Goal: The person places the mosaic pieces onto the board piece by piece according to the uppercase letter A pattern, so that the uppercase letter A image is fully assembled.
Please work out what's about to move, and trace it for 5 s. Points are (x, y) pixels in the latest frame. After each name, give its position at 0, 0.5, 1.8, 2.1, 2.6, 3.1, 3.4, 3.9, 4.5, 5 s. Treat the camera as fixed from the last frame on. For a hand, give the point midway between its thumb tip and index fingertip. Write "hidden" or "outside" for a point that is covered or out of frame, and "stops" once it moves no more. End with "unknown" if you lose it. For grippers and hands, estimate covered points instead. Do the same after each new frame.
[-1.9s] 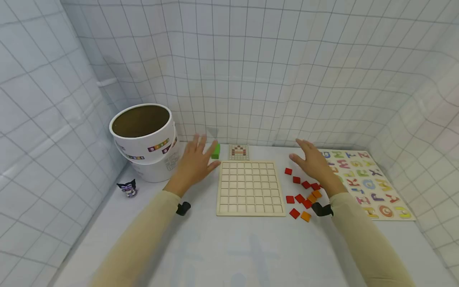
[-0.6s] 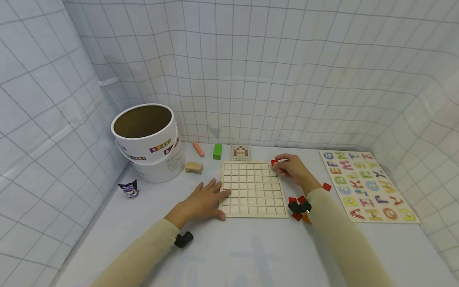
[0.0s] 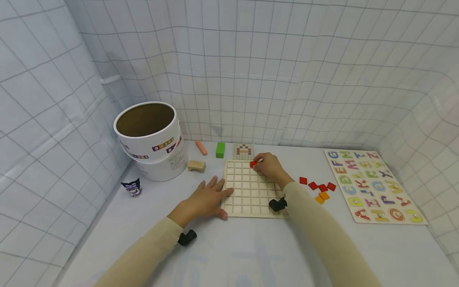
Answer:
red square mosaic tile: (303, 181) (303, 181) (303, 174) (286, 168) (262, 170) stops
red square mosaic tile: (331, 187) (331, 187) (331, 187) (331, 187) (331, 187) (331, 187) (331, 187) (331, 185) (304, 166) (270, 178)
right hand: (246, 164) (256, 161) (293, 172) (278, 167) (255, 170) (270, 165) (319, 177) (321, 186) (295, 166) (263, 178)

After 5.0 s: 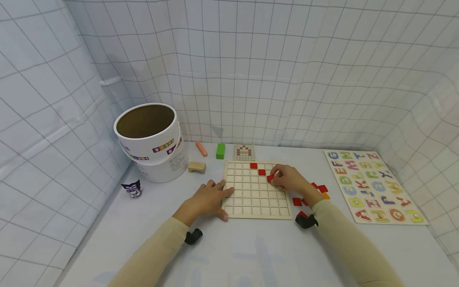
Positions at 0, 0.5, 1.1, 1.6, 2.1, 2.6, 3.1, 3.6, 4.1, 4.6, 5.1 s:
red square mosaic tile: (314, 185) (314, 185) (314, 185) (313, 185) (309, 180) (275, 185) (272, 187) stops
red square mosaic tile: (323, 189) (323, 189) (323, 189) (323, 189) (323, 189) (323, 189) (323, 189) (323, 189) (322, 189) (323, 178) (295, 177)
right hand: (263, 179) (264, 179) (308, 177) (304, 187) (301, 180) (270, 184) (270, 182) (315, 184) (313, 189) (313, 176) (288, 176)

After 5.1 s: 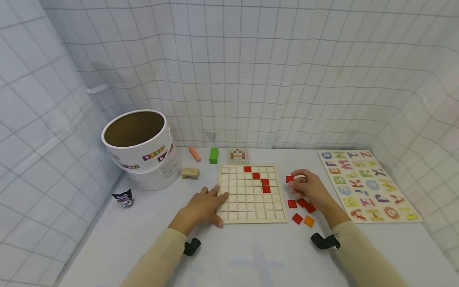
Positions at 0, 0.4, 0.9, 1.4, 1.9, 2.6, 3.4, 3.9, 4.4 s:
red square mosaic tile: (290, 179) (269, 196) stops
red square mosaic tile: (292, 204) (292, 204) (292, 204) (292, 204) (293, 196) (245, 172) (240, 176) stops
right hand: (282, 178) (262, 196) (276, 186) (283, 201) (283, 198) (237, 171) (243, 172) (297, 199) (288, 218)

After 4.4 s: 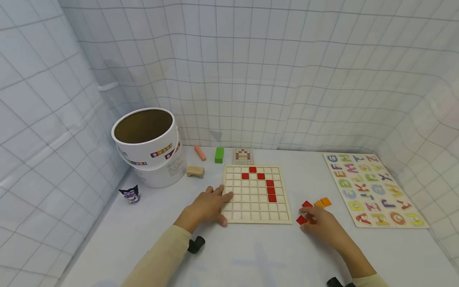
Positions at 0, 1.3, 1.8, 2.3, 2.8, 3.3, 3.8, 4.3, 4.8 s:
red square mosaic tile: (301, 220) (259, 180) (238, 182) stops
red square mosaic tile: (307, 204) (307, 204) (307, 204) (307, 204) (307, 204) (307, 206) (306, 203) (275, 182) (238, 188)
right hand: (292, 219) (250, 180) (232, 182) (254, 178) (296, 194) (297, 207) (296, 203) (267, 180) (231, 190)

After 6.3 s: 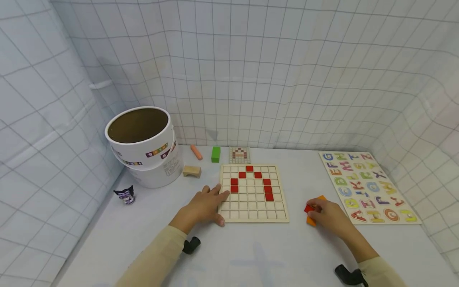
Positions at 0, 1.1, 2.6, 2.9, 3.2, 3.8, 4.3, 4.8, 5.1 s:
red square mosaic tile: (309, 209) (263, 191) (234, 197) stops
orange square mosaic tile: (311, 222) (311, 222) (311, 222) (311, 224) (312, 225) (281, 185) (244, 188) stops
right hand: (300, 210) (255, 191) (306, 219) (303, 225) (303, 225) (272, 184) (237, 189) (260, 186) (312, 191)

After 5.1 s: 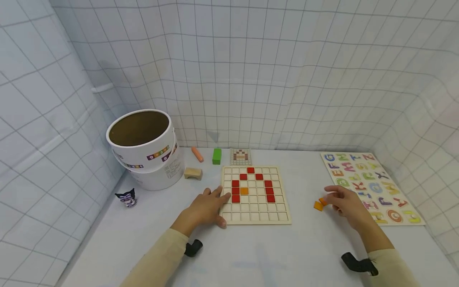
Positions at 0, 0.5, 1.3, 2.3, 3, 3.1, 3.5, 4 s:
orange square mosaic tile: (323, 201) (323, 201) (325, 199) (271, 184) (255, 190) stops
right hand: (314, 192) (317, 200) (315, 199) (262, 184) unknown

